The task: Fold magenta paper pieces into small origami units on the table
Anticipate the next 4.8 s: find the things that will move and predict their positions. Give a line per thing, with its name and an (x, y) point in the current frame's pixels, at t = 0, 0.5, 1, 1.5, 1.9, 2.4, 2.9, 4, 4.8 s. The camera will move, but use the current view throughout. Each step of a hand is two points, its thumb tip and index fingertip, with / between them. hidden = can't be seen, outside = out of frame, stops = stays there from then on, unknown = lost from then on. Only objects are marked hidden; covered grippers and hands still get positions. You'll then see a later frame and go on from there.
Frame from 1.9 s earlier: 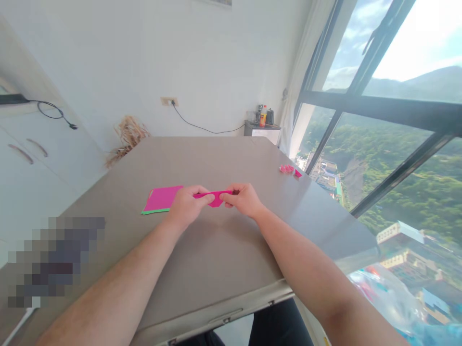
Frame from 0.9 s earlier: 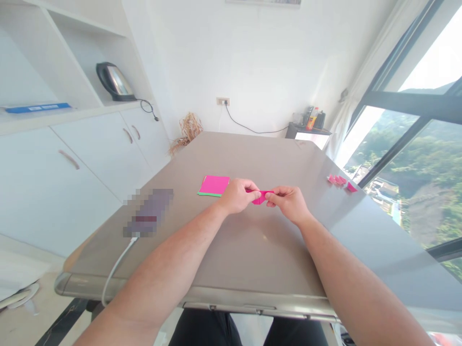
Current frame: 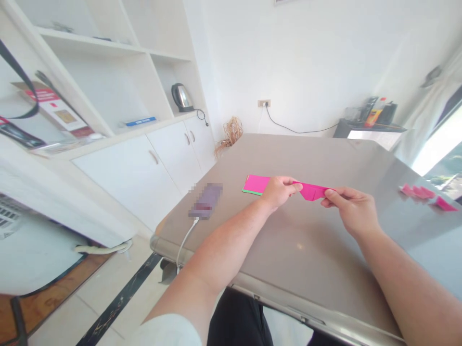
folded magenta paper piece: (312, 192) (311, 190) (311, 192) (305, 182) (319, 183) (312, 197) stops
left hand: (304, 186)/(301, 189) (303, 184)/(299, 185) (308, 190)/(304, 191) (300, 180)/(297, 188) (311, 194)/(317, 187) (307, 191)/(305, 190) (307, 192)/(307, 189) (315, 196)/(308, 191) (315, 196)/(310, 191)
right hand: (325, 191)/(325, 194) (324, 189)/(323, 195) (320, 193)/(322, 200) (324, 186)/(323, 187) (315, 188)/(312, 185) (319, 195)/(314, 192) (318, 194)/(314, 191) (315, 195)/(315, 192) (315, 196)/(312, 195)

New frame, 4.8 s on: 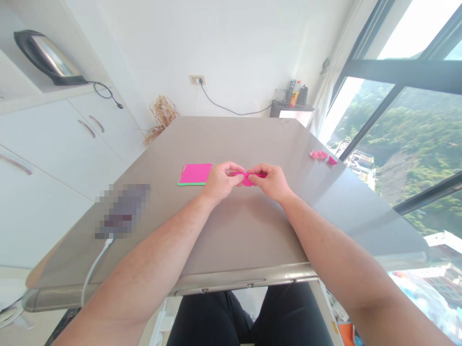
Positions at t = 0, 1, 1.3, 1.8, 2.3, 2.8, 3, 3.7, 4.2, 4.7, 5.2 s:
right hand: (249, 177)/(247, 176) (257, 173)/(251, 170) (259, 173)/(251, 170) (257, 176)/(250, 176) (251, 174)/(251, 172) (251, 175)/(251, 175) (252, 172)/(252, 175) (253, 171)/(254, 175) (252, 170)/(255, 172) stops

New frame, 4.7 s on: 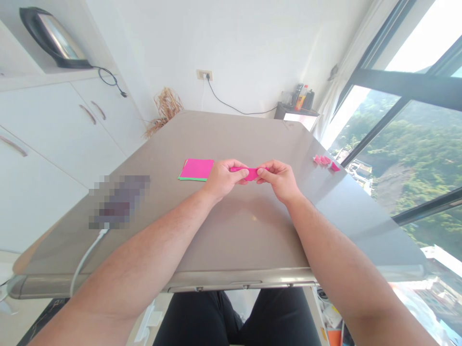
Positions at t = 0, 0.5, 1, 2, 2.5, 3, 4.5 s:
folded magenta paper piece: (250, 174) (250, 176) (250, 178) (253, 175) (253, 178) (251, 179) (250, 186)
right hand: (256, 170)/(259, 171) (254, 173)/(255, 176) (254, 174)/(255, 177) (257, 171)/(259, 174) (255, 172)/(257, 176) (254, 173)/(256, 177) (252, 180)/(254, 184)

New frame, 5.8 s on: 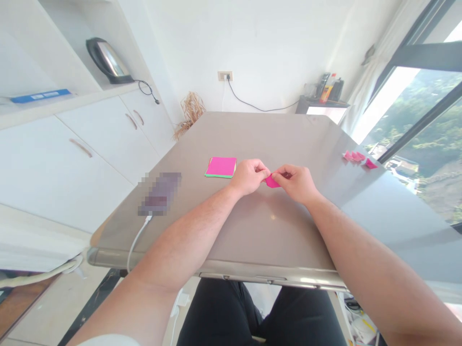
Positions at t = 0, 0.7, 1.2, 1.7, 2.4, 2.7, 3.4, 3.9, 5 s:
folded magenta paper piece: (272, 181) (270, 170) (271, 171) (272, 176) (271, 174) (271, 171) (272, 169) (271, 172) (272, 174)
left hand: (269, 172)/(267, 175) (266, 165)/(262, 166) (267, 165)/(263, 167) (273, 173)/(273, 176) (270, 171)/(269, 172) (267, 168)/(265, 171) (263, 165)/(261, 169) (264, 164)/(266, 172) (277, 182)/(274, 168)
right hand: (275, 176)/(275, 181) (277, 172)/(277, 173) (277, 171)/(277, 175) (274, 175)/(275, 180) (278, 171)/(278, 174) (278, 171)/(278, 174) (284, 165)/(284, 171) (282, 167)/(282, 169) (273, 176)/(273, 165)

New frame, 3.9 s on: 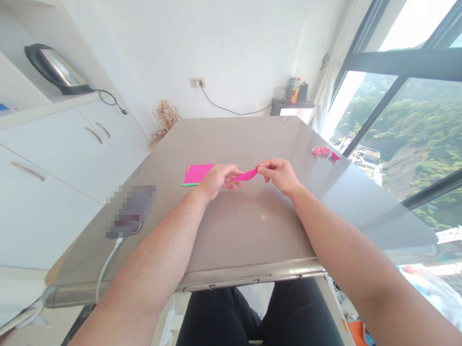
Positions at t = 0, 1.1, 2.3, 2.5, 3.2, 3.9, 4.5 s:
folded magenta paper piece: (247, 175) (248, 177) (248, 177) (245, 177) (249, 174) (238, 168) (245, 175)
left hand: (239, 168)/(243, 175) (254, 183)/(250, 170) (248, 177)/(248, 171) (246, 175)/(246, 171) (251, 175)/(249, 163) (243, 166)/(236, 162) (247, 168)/(245, 166)
right hand: (256, 169)/(257, 171) (250, 178)/(248, 168) (253, 176)/(249, 173) (252, 177)/(246, 173) (256, 173)/(247, 169) (253, 174)/(253, 172) (251, 173)/(252, 174)

